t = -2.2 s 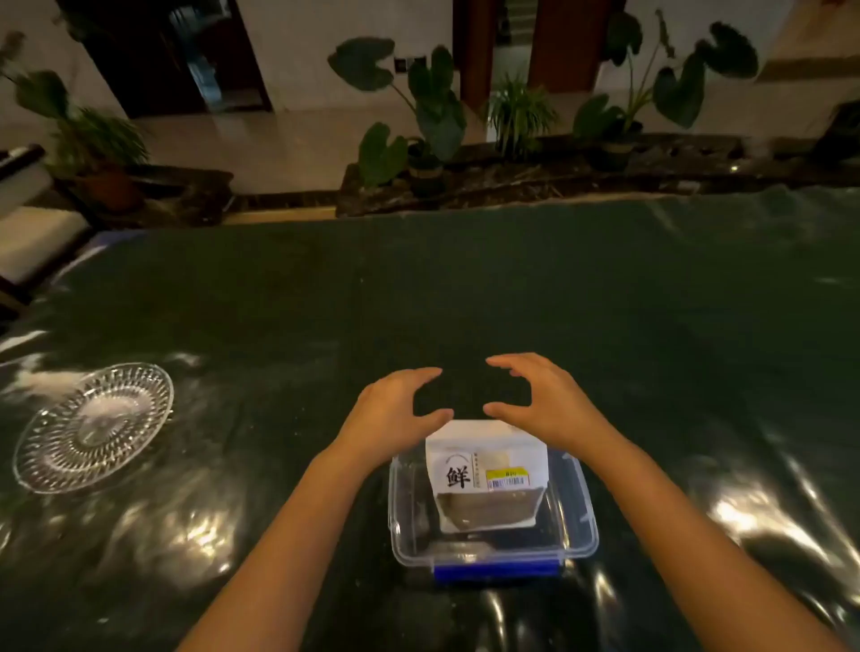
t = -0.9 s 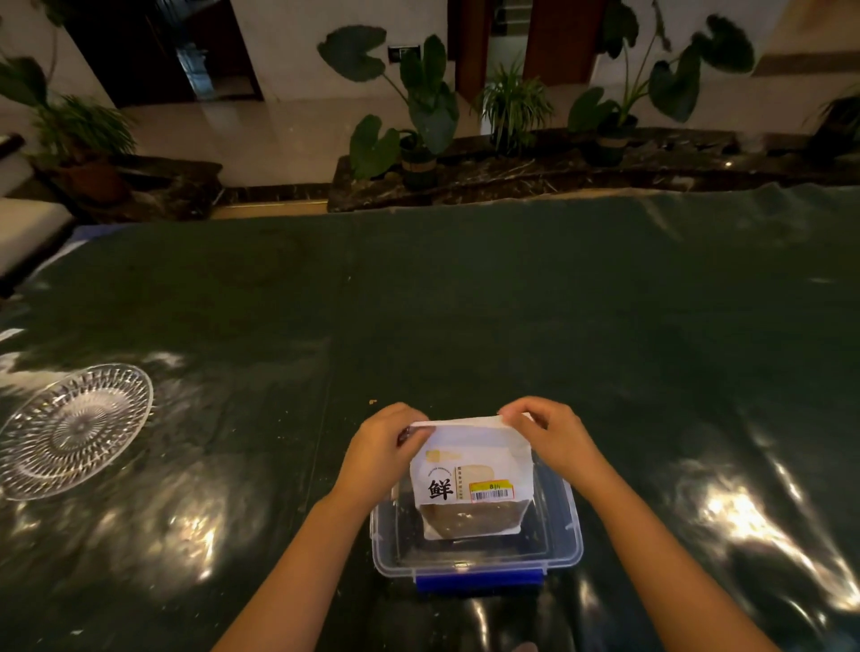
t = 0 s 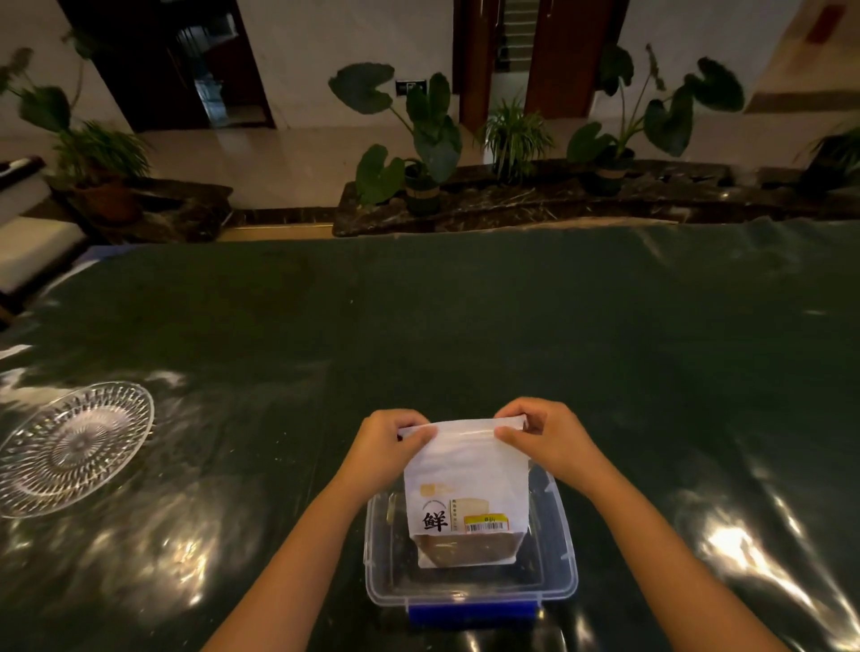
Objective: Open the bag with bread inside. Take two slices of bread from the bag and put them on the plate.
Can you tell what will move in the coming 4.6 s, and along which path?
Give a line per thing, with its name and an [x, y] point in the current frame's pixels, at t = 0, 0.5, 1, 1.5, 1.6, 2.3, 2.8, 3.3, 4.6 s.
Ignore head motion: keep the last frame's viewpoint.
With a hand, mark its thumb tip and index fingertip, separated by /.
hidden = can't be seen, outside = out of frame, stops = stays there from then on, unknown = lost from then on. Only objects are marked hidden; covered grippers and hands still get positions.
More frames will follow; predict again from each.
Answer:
white paper bread bag: [466, 491] [470, 490] [464, 484] [471, 487] [468, 494] [464, 506] [456, 516] [458, 501] [464, 491]
left hand: [434, 427]/[441, 437] [448, 466]/[451, 447] [449, 552]/[462, 518] [460, 567]/[477, 530] [460, 568]/[479, 532] [391, 469]/[396, 456] [403, 484]/[412, 470] [416, 484]/[429, 468] [485, 434]/[469, 332]
right hand: [494, 429]/[493, 425] [489, 423]/[486, 424] [486, 393]/[482, 395] [476, 477]/[539, 404] [492, 480]/[540, 417] [536, 474]/[524, 479] [443, 453]/[429, 442] [470, 490]/[470, 465] [508, 386]/[492, 382]

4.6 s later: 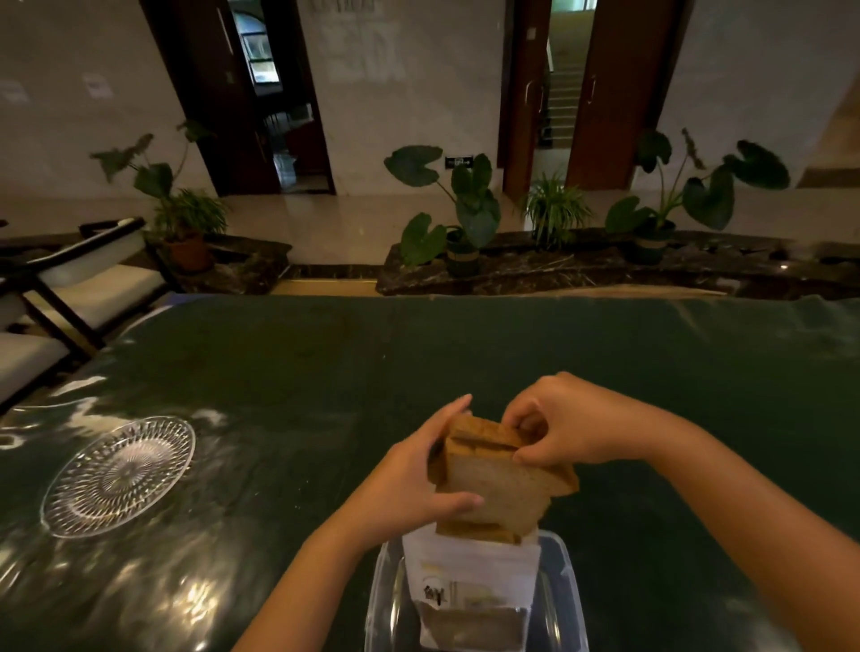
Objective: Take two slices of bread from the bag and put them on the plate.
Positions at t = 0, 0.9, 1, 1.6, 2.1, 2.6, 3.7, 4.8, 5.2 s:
pair of bread slices with notched edge: [500, 477] [228, 453] [117, 501] outside outside [61, 457] [153, 431] [143, 446] [145, 445]
left hand: [487, 501]/[477, 400] [187, 466]/[171, 433] [92, 502]/[77, 468] outside outside [49, 453]/[39, 426] [136, 421]/[140, 413] [121, 444]/[132, 432] [123, 443]/[131, 433]
right hand: [511, 455]/[496, 449] [240, 436]/[249, 376] [164, 462]/[167, 420] outside [19, 450]/[25, 426] [97, 451]/[108, 431] [177, 423]/[187, 418] [159, 452]/[170, 444] [162, 450]/[167, 445]

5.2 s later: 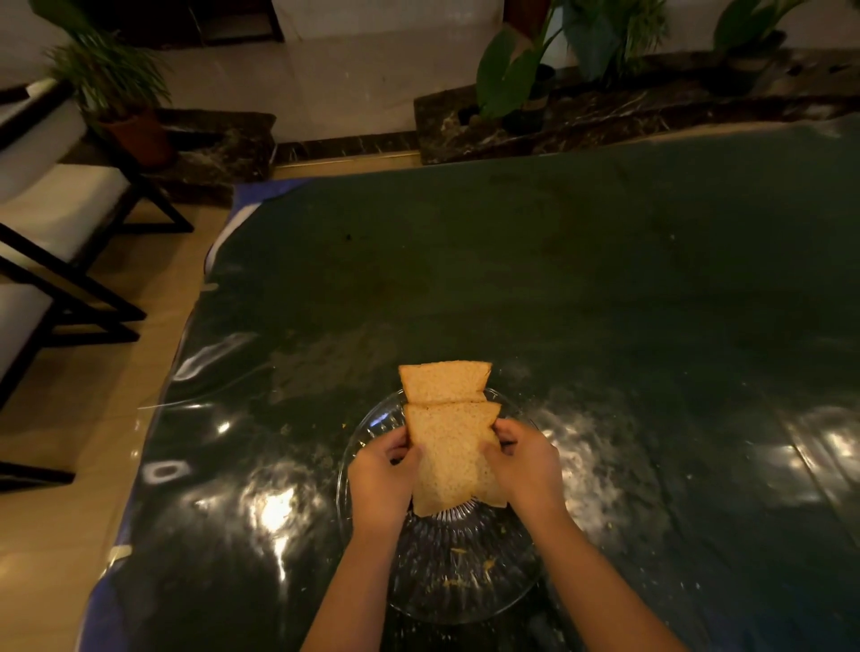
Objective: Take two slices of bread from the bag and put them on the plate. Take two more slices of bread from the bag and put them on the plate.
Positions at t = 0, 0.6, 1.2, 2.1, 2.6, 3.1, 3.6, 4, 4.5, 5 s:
left hand: [420, 443]/[411, 422] [479, 455]/[459, 410] unknown
right hand: [486, 441]/[481, 429] [568, 453]/[570, 417] unknown

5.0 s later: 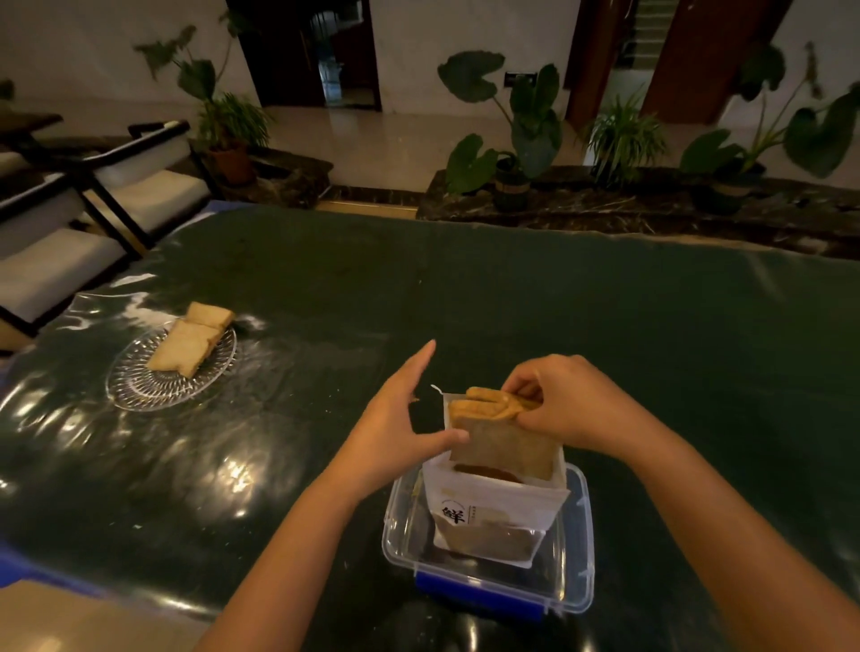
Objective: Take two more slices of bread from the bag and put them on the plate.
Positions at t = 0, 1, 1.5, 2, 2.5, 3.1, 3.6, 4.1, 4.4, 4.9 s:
pair of square bread slices: [501, 437] [218, 402] outside [76, 358] [143, 368] [168, 370] [163, 368] [157, 372] [165, 384] [167, 381]
left hand: [468, 433]/[440, 340] [178, 393]/[174, 372] outside [31, 358]/[29, 335] [108, 356]/[121, 336] [140, 357]/[149, 343] [135, 354]/[145, 335] [128, 363]/[140, 344] [130, 377]/[142, 361] [136, 368]/[149, 356]
right hand: [504, 416]/[491, 399] [259, 378]/[256, 339] outside [97, 344]/[110, 329] [155, 357]/[174, 348] [179, 355]/[197, 349] [175, 358]/[181, 355] [159, 373]/[165, 366] [169, 389]/[178, 382] [176, 374]/[191, 364]

